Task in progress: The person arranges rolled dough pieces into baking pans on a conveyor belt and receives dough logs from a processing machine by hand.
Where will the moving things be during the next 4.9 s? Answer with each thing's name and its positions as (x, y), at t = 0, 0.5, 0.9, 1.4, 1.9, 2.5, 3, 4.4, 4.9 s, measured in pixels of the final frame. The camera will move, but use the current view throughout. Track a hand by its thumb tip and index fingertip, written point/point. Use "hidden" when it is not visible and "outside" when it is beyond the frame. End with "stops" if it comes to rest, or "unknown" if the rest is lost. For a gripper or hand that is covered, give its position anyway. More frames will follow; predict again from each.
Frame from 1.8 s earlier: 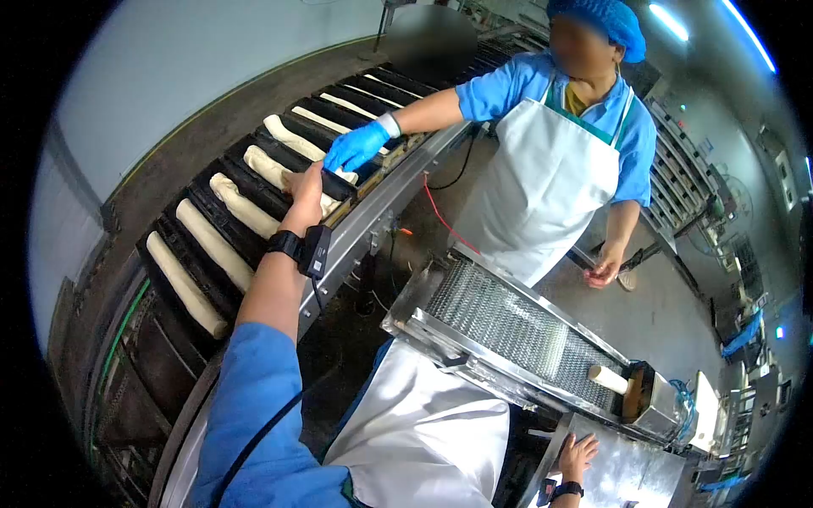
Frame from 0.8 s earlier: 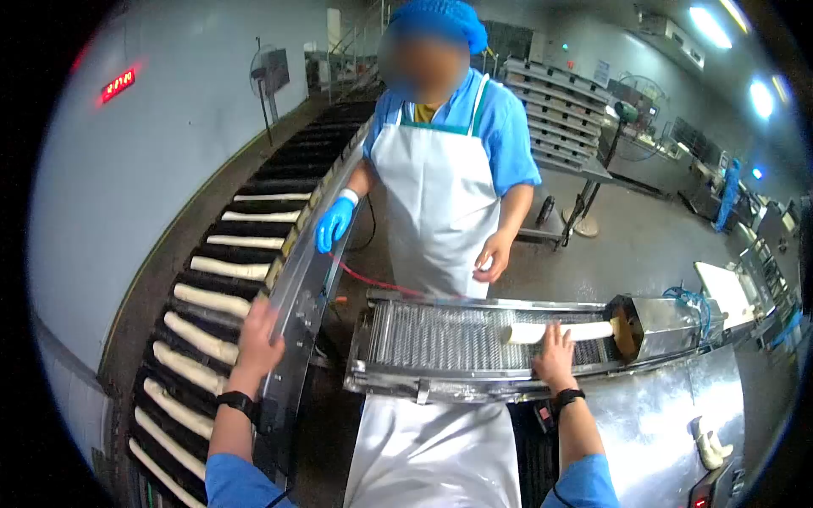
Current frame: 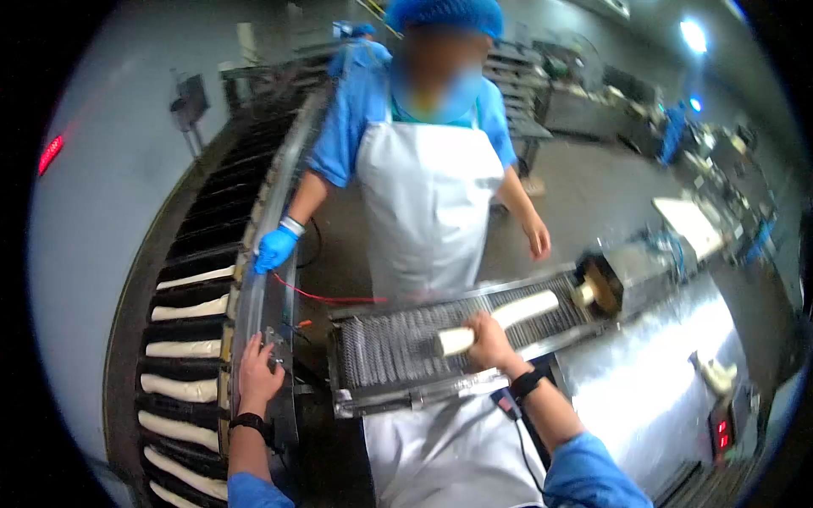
rolled dough log: (498, 320) (652, 426) (689, 388) (630, 333) (627, 354) (612, 375) (618, 370) (206, 383) (175, 358)
black multi-slot baking pan: hidden hidden hidden hidden (127, 407) (127, 407) (127, 407) (136, 485) (141, 410)
left hand: (277, 368)/(270, 347) (247, 354)/(244, 335) (237, 366)/(234, 348) (258, 377)/(254, 358) (265, 375)/(260, 360) (267, 376)/(263, 361) (267, 376)/(261, 359) (223, 450)/(171, 447) (218, 416)/(168, 411)
right hand: (473, 342)/(468, 327) (662, 436)/(668, 438) (657, 391)/(680, 384) (610, 380)/(612, 356) (624, 387)/(628, 385) (612, 373)/(612, 380) (611, 374)/(610, 377) outside/(308, 417) (510, 369)/(514, 344)

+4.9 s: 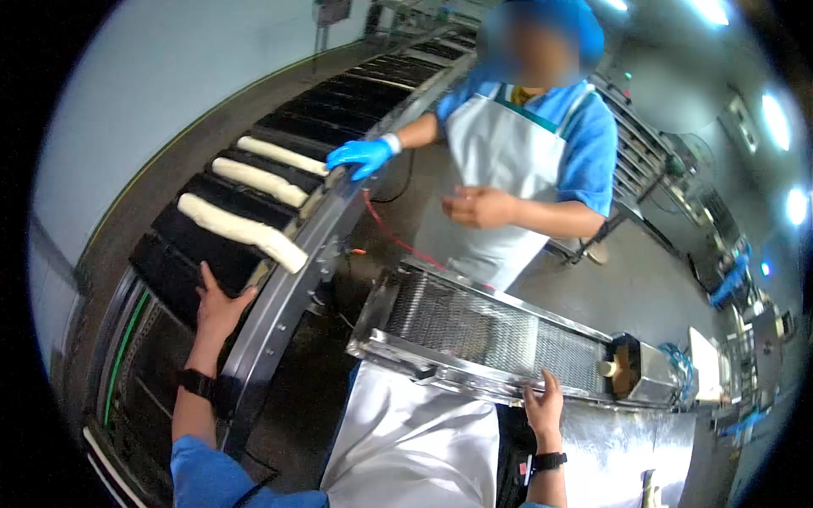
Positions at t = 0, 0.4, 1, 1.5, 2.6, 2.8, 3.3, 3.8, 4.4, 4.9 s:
rolled dough log: (241, 230) (241, 230) (241, 230) (241, 230) (241, 230) (241, 230) (241, 230) (241, 230) (247, 267) (201, 326)
rolled dough log: (607, 368) (607, 368) (587, 360) (575, 370) (229, 226) stops
black multi-slot baking pan: (218, 241) (244, 229) (235, 226) (194, 237) (224, 187) (225, 182) (232, 215) (229, 273) (187, 388) (187, 388)
left hand: (252, 291)/(200, 259) (255, 283)/(206, 251) (259, 277)/(207, 248) (262, 274)/(208, 248) (265, 245)/(232, 221) (266, 238)/(240, 215) (280, 253)/(255, 230) (288, 280)/(261, 256) (280, 250)/(224, 240) (168, 312)/(172, 282)
right hand: (525, 389)/(539, 370) (556, 374)/(580, 367) (559, 371)/(570, 349) (555, 370)/(563, 355) (613, 355)/(603, 327) (582, 379)/(575, 357) (556, 400)/(547, 382) (548, 409)/(537, 393) (553, 414)/(543, 400) (554, 405)/(544, 392)

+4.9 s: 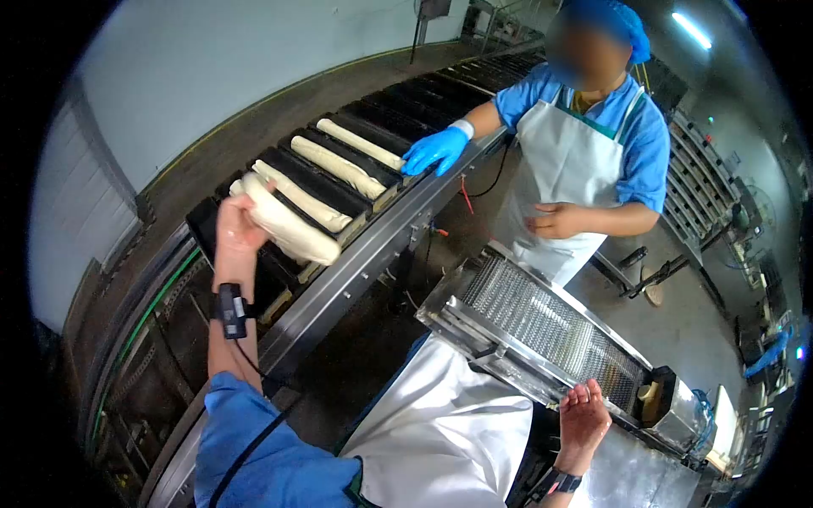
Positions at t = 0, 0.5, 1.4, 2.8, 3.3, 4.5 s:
rolled dough log: (282, 222) (186, 281) (141, 324) hidden hidden hidden
rolled dough log: (648, 392) (648, 392) (632, 377) (632, 439) (629, 478) (614, 477)
left hand: (250, 202)/(261, 179) (181, 272)/(188, 266) (166, 333)/(155, 310) (370, 262)/(382, 242) stops
right hand: (600, 395)/(593, 380) (578, 351)/(571, 339) (597, 373)/(607, 351) (601, 465)/(620, 448) (600, 494)/(628, 487) (592, 478)/(595, 471)

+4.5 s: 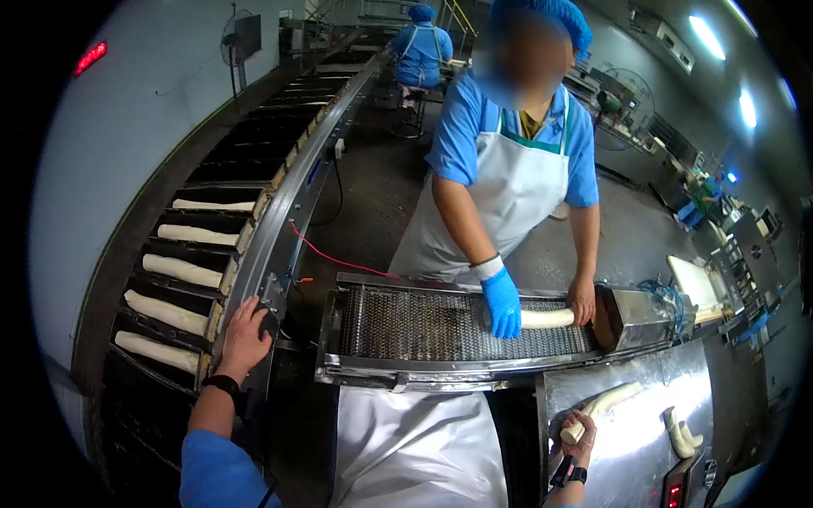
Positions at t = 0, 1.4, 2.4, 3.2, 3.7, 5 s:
rolled dough log: (597, 406) (491, 262) (211, 229) (198, 246) (193, 258) (193, 258)
rolled dough log: hidden hidden hidden (544, 279) (544, 279) (162, 244)
left hand: (263, 335)/(262, 313) (278, 315)/(277, 293) (253, 266)/(253, 243) (214, 240)/(214, 240) (214, 278)/(188, 268) (161, 269)/(184, 268)
right hand: (581, 414)/(580, 406) (543, 312)/(513, 272) (520, 197)/(589, 152) (457, 330)/(474, 283) (500, 321)/(510, 287) (256, 249)/(250, 207)

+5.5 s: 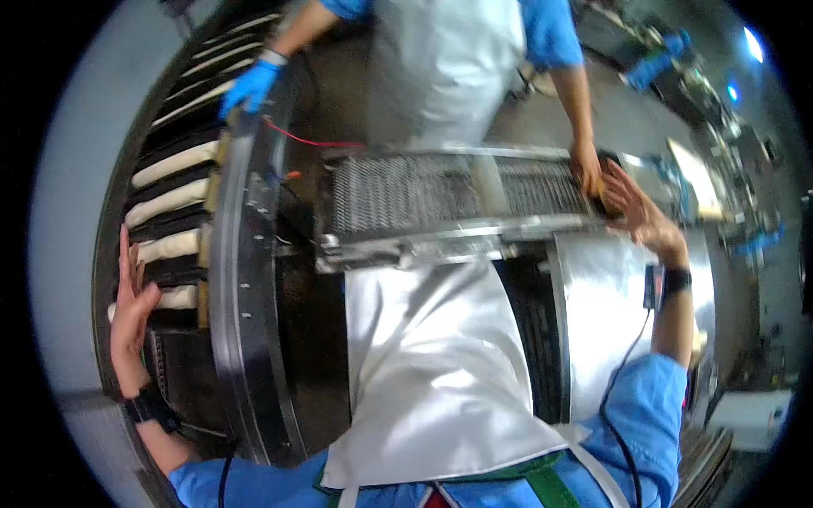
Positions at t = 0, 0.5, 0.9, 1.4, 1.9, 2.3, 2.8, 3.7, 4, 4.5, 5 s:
rolled dough log: (168, 246) (168, 246) (168, 246) (168, 246) (159, 298) (160, 336) (160, 398) hidden hidden hidden hidden
rolled dough log: (161, 300) (161, 300) (148, 325) (150, 333) (123, 396) (123, 396) (123, 396) hidden hidden hidden hidden
rolled dough log: hidden hidden hidden hidden hidden hidden (608, 187) (591, 176) (572, 179) (586, 198) (639, 317)
left hand: (153, 283)/(122, 230) (157, 296)/(117, 267) (142, 278)/(133, 293) (153, 304)/(162, 295) (181, 286)/(149, 289) (170, 322)/(166, 316) (233, 277)/(218, 238) (238, 240)/(236, 209) stops
right hand: (634, 243)/(611, 163) (624, 269)/(616, 194) (571, 287)/(564, 238) (532, 292)/(519, 251) (508, 300)/(494, 261) (510, 303)/(496, 266) (490, 302)/(478, 270) (551, 197)/(555, 172) (538, 188)/(542, 178) (579, 245)/(587, 226) (634, 299)/(644, 306)

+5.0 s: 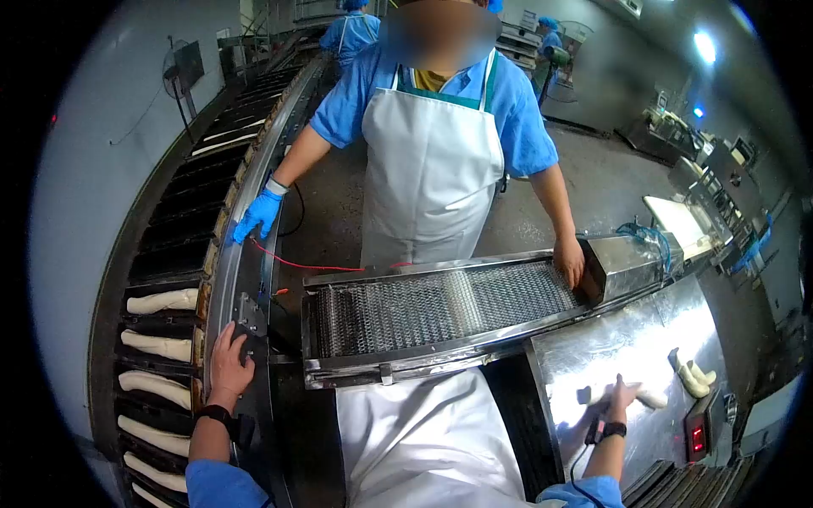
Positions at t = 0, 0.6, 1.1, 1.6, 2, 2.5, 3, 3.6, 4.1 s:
rolled dough log: (622, 395) (545, 343) (196, 306) (185, 350) (176, 376) (176, 408) (173, 398) (175, 387) (175, 387)
left hand: (245, 361)/(242, 342) (250, 358)/(246, 339) (275, 359)/(269, 338) (266, 360)/(257, 333) (193, 347)/(169, 346) (185, 406)/(176, 397) (191, 387)/(176, 381) (212, 437)/(180, 437) (209, 406)/(175, 395)
right hand: (618, 377)/(633, 378) (540, 362)/(541, 342) (357, 428)/(286, 317) (482, 395)/(462, 359) (499, 386)/(488, 355) (503, 377)/(490, 355) (511, 379)/(498, 358) (502, 373)/(489, 355) (519, 333)/(521, 315)

